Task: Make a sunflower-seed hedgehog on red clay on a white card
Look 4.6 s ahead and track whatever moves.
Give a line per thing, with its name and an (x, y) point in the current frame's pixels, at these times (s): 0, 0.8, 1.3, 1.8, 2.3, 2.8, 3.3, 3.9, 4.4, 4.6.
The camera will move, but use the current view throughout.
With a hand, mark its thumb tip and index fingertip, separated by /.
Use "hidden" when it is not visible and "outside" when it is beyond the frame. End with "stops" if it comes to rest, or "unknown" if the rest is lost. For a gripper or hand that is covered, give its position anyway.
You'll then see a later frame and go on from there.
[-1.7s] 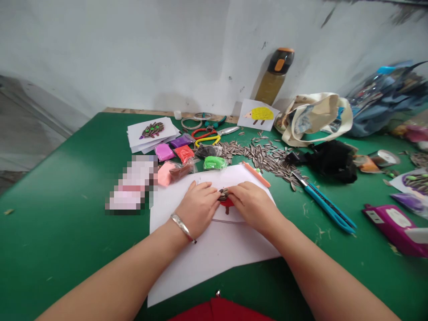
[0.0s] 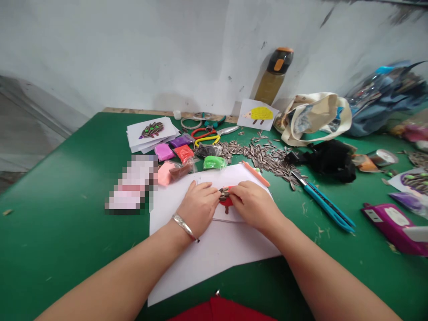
striped sunflower seed: hidden hidden hidden hidden hidden hidden (227, 157) (230, 154) (221, 193) (223, 194)
left hand: (217, 198)/(223, 198) (218, 197)/(222, 197) (219, 196)/(222, 197) (219, 197)/(222, 196) (219, 200)/(221, 197) (220, 211)/(217, 198) (220, 209)/(217, 195) stops
right hand: (234, 193)/(234, 201) (234, 189)/(233, 197) (233, 190)/(230, 196) (232, 190)/(231, 199) (241, 183)/(238, 192) (232, 162)/(231, 166) (229, 160)/(228, 164) (237, 158)/(230, 159) (229, 195)/(221, 197) (229, 196)/(221, 198)

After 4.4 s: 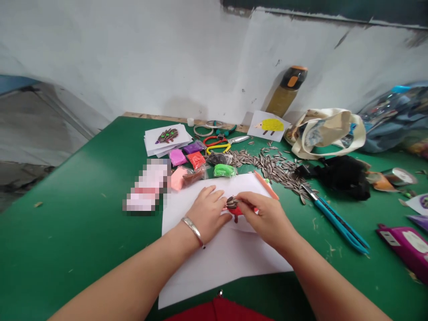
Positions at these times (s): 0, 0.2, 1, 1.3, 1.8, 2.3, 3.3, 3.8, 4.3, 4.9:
left hand: (230, 214)/(230, 205) (231, 213)/(230, 205) (231, 212)/(230, 203) (232, 213)/(230, 203) (231, 211)/(231, 202) (231, 209)/(230, 202) (229, 206)/(230, 205) stops
right hand: (242, 203)/(234, 205) (242, 204)/(233, 206) (239, 209)/(234, 214) (245, 208)/(239, 212) (239, 210)/(236, 216) (238, 209)/(236, 216) (241, 210)/(240, 217) (240, 210)/(238, 215) (241, 209)/(239, 215) (249, 202)/(249, 211)

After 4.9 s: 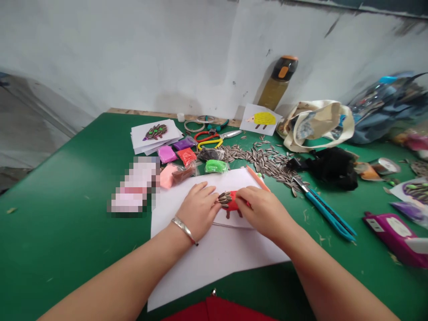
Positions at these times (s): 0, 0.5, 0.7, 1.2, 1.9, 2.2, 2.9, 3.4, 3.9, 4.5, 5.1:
striped sunflower seed: hidden hidden hidden (279, 180) (238, 199) (232, 202) (230, 198) stops
right hand: (239, 198)/(240, 207) (285, 178)/(281, 179) (285, 180)/(281, 182) (283, 182)/(283, 187) (246, 197)/(243, 207) (240, 202)/(237, 209) (238, 201)/(235, 207) stops

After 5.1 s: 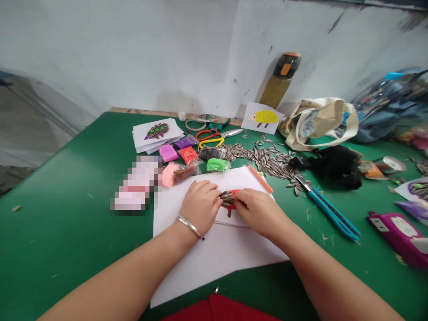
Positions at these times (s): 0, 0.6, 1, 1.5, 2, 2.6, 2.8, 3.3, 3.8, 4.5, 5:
striped sunflower seed: hidden hidden (267, 173) (280, 165) (242, 196) (235, 201) (237, 201) (234, 206) stops
left hand: (220, 198)/(223, 199) (222, 202)/(226, 196) (223, 204)/(226, 197) (224, 205)/(226, 198) (228, 211)/(229, 197) (227, 211)/(228, 199) (228, 211)/(227, 200) (229, 212)/(226, 201) (226, 207)/(224, 201) (226, 204)/(225, 200) (225, 202)/(224, 200)
right hand: (237, 200)/(237, 208) (277, 175)/(269, 175) (272, 175)/(266, 175) (283, 170)/(274, 164) (251, 195)/(244, 202) (243, 201)/(239, 211) (245, 201)/(240, 209) (242, 204)/(231, 208) (238, 205)/(231, 208) (236, 205)/(233, 211) (241, 204)/(240, 210)

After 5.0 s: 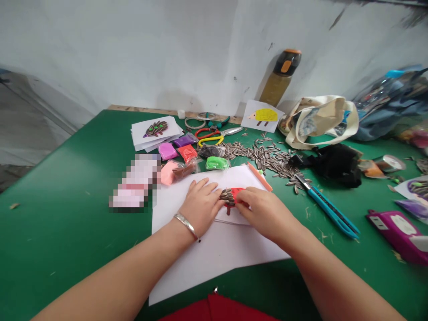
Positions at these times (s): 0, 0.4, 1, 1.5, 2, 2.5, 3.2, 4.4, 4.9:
right hand: (239, 202)/(239, 208) (236, 202)/(235, 208) (240, 200)/(238, 208) (242, 194)/(242, 204) (238, 195)/(236, 202) (241, 191)/(239, 200) (238, 193)/(237, 201) (270, 172)/(262, 174) (273, 175)/(266, 174)

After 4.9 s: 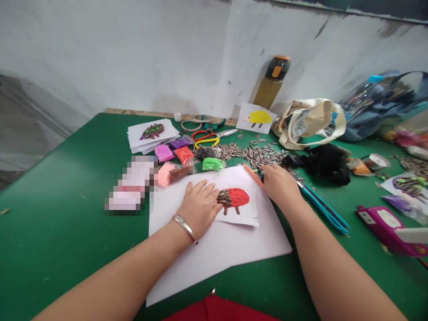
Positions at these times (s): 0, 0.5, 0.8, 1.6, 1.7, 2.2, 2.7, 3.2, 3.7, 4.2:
striped sunflower seed: (261, 172) (240, 184) (231, 189) stops
right hand: (267, 175)/(261, 174) (248, 182)/(241, 185) (241, 188)/(234, 191) (237, 188)/(230, 191) (238, 188)/(231, 193) (238, 188)/(232, 193) (233, 189)/(228, 193) (235, 187)/(233, 195) (231, 190)/(227, 193) (237, 186)/(236, 196)

